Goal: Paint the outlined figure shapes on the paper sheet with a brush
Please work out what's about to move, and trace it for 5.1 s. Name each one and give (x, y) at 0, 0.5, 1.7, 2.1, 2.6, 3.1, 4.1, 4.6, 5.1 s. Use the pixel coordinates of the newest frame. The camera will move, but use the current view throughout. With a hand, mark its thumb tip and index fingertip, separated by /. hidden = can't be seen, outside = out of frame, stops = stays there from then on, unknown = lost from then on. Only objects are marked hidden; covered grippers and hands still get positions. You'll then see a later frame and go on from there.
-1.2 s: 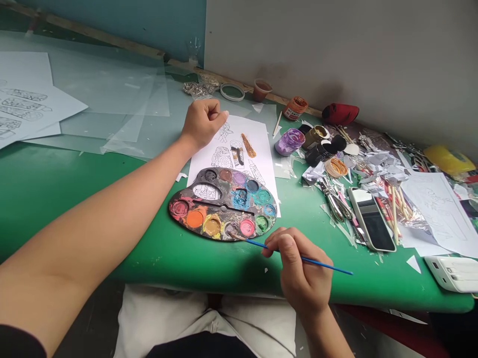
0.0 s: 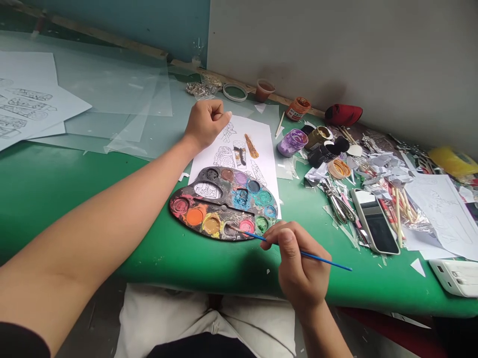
blue paintbrush: (290, 248) (294, 248) (293, 246) (295, 260) (294, 258) (290, 252) (290, 261) (294, 256) (295, 254)
right hand: (284, 232)/(270, 251) (284, 230)/(269, 250) (279, 227)/(270, 246) (268, 241)/(264, 246) (267, 244)/(268, 251) (269, 242)/(269, 246) (268, 246)/(267, 258) (276, 245)/(273, 260) (274, 241)/(269, 257)

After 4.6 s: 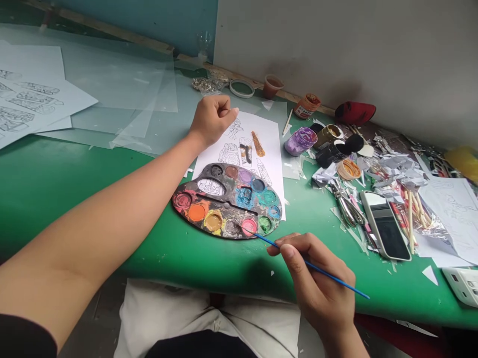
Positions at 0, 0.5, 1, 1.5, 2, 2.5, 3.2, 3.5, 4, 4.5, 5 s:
blue paintbrush: (302, 260) (303, 257) (301, 243) (295, 243) (291, 252) (325, 231) (286, 157) (288, 157) (290, 156) (289, 158) (292, 157)
right hand: (282, 247)/(279, 263) (280, 243)/(275, 259) (298, 228)/(287, 245) (288, 227)/(280, 245) (278, 237)/(272, 252) (321, 219)/(307, 228) (284, 140)/(278, 159) stops

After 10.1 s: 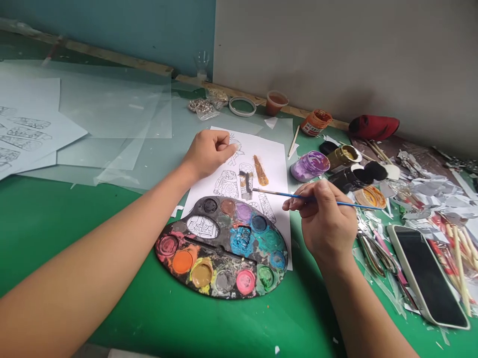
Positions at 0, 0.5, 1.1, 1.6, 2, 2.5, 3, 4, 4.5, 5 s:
blue paintbrush: (308, 198) (315, 208) (308, 189) (301, 189) (301, 189) (301, 185) (301, 193) (302, 195) stops
right hand: (322, 179)/(304, 198) (322, 181)/(303, 207) (317, 163)/(296, 182) (304, 167)/(290, 187) (308, 168)/(290, 189) (302, 167)/(285, 182) (299, 173)/(292, 192) (297, 174)/(289, 195) stops

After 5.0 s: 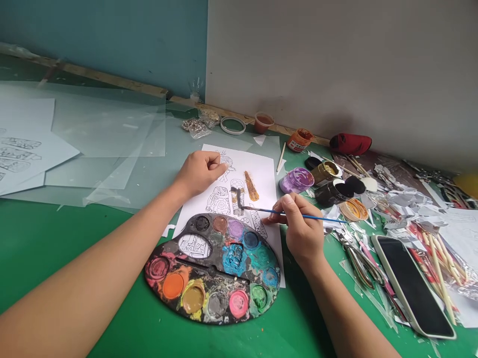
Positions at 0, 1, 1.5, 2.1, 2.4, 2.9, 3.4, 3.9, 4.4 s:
right hand: (283, 194)/(277, 215) (285, 194)/(280, 215) (291, 192)/(284, 212) (273, 198)/(269, 217) stops

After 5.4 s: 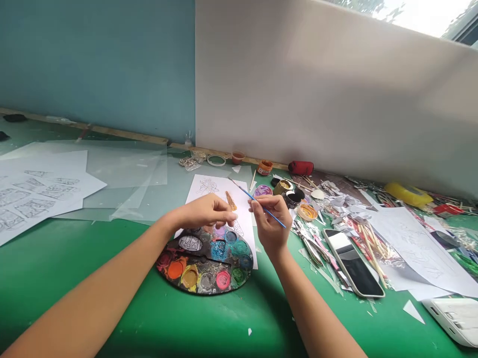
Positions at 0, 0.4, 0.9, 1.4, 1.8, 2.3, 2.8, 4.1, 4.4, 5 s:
blue paintbrush: (258, 202) (248, 197) (234, 191) (205, 175) (190, 171) (192, 171) (197, 173) (203, 176) stops
crumpled paper scrap: (294, 215) (294, 215) (294, 215) (294, 215) (293, 215) (290, 216) (264, 213) (230, 210) (225, 216) (226, 216)
left hand: (241, 218)/(230, 229) (246, 206)/(239, 215) (239, 195)/(242, 198) (208, 171)/(205, 175) (193, 165)/(190, 171) (195, 165)/(192, 171) (200, 168)/(197, 173) (209, 171)/(205, 178) stops
right hand: (254, 202)/(258, 206) (248, 206)/(245, 199) (241, 208)/(233, 200) (246, 212)/(246, 203) (264, 216)/(260, 213) (288, 216)/(289, 222) (268, 212)/(272, 220) (233, 212)/(230, 215) (231, 219)/(224, 222) (231, 218)/(225, 222)

